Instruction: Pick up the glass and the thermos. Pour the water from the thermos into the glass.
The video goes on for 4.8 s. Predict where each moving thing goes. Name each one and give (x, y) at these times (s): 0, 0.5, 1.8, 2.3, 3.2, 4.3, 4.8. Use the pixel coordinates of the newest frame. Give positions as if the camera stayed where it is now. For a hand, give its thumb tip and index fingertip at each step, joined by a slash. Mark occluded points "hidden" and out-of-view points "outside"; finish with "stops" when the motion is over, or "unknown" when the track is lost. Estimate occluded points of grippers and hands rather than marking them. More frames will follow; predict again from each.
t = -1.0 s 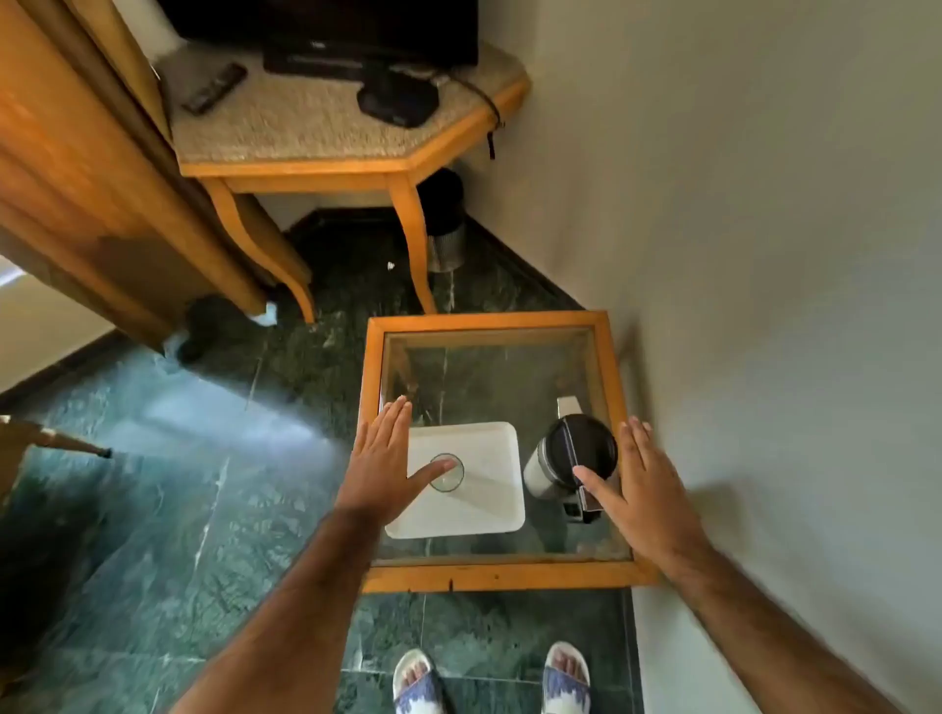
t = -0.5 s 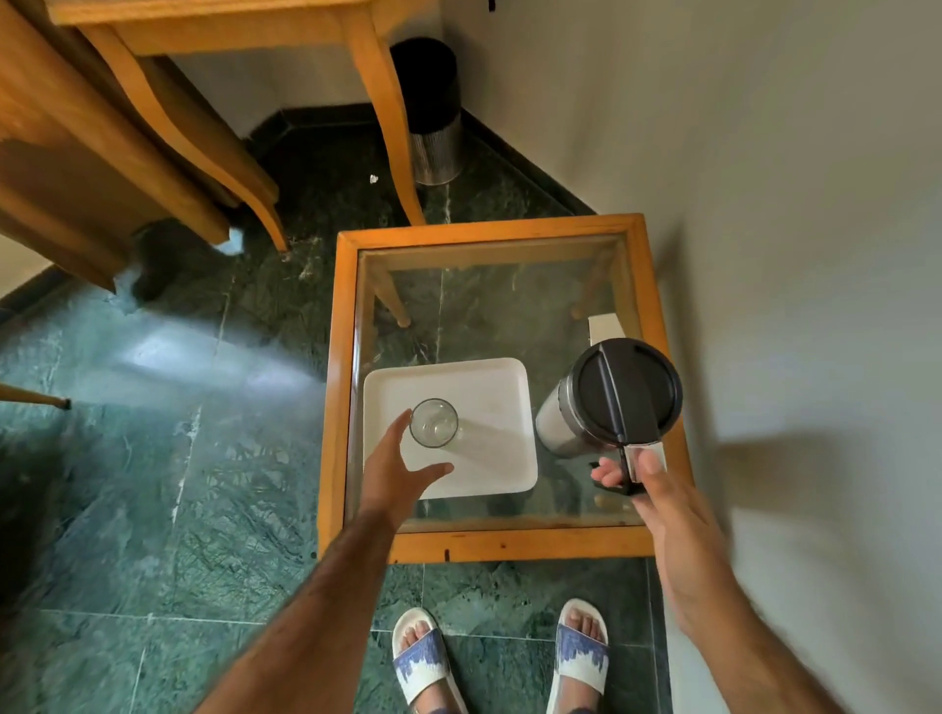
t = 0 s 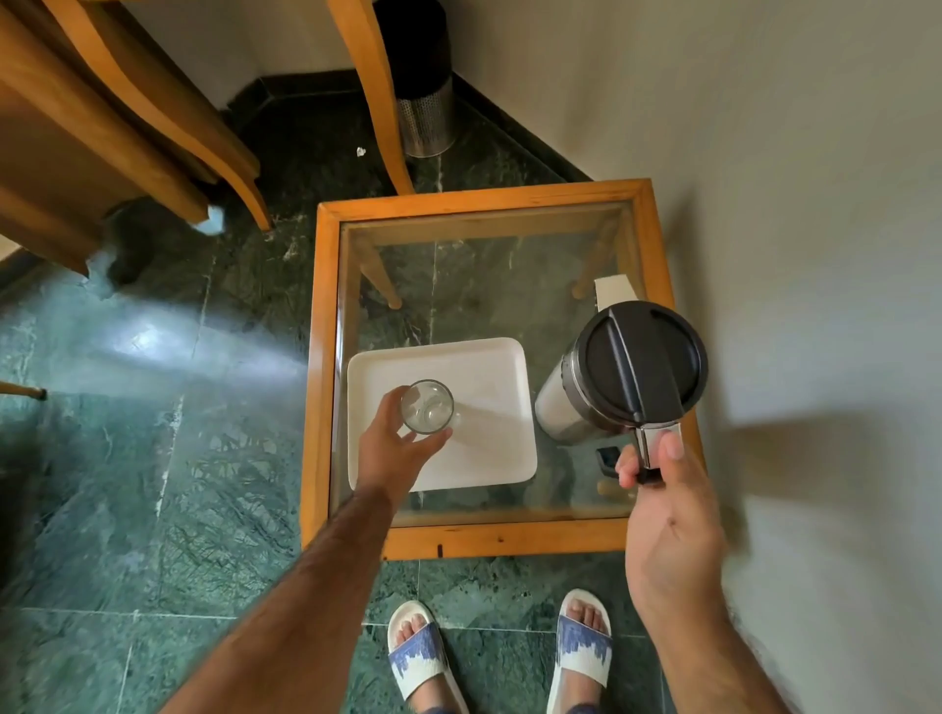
clear drinking glass: (428, 408) (418, 385) hidden hidden hidden hidden hidden
left hand: (452, 433)/(421, 395) (442, 418)/(410, 371) unknown
right hand: (669, 444)/(639, 448) (719, 354)/(693, 373) unknown

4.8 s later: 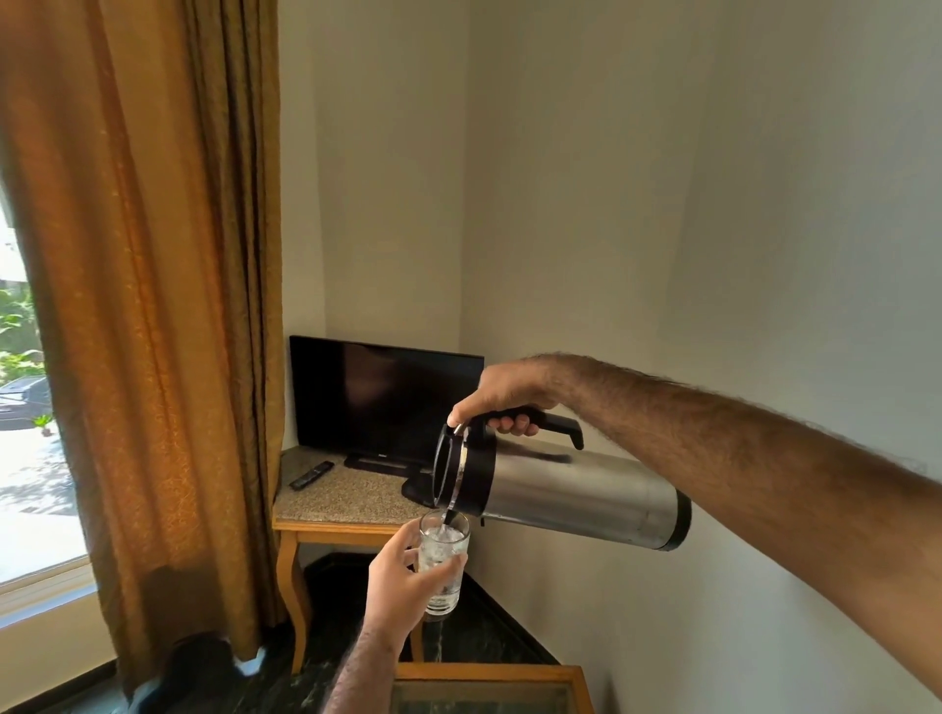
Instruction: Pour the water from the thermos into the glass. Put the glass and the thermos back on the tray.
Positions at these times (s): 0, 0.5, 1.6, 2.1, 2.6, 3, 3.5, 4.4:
clear drinking glass: (443, 565) (445, 567) (438, 551) (432, 564) (438, 627) outside outside outside
steel thermos with black lid and handle: (564, 493) (563, 497) (538, 512) (525, 543) (544, 604) (564, 665) outside outside
left hand: (463, 562)/(444, 529) (466, 564)/(441, 528) (459, 555)/(431, 519) (452, 568)/(421, 535) (457, 647)/(427, 609) outside/(446, 700) outside outside
right hand: (453, 422)/(489, 424) (455, 425)/(493, 428) (472, 408)/(514, 424) (552, 453)/(553, 476) (581, 567)/(570, 574) (603, 656)/(590, 653) outside outside

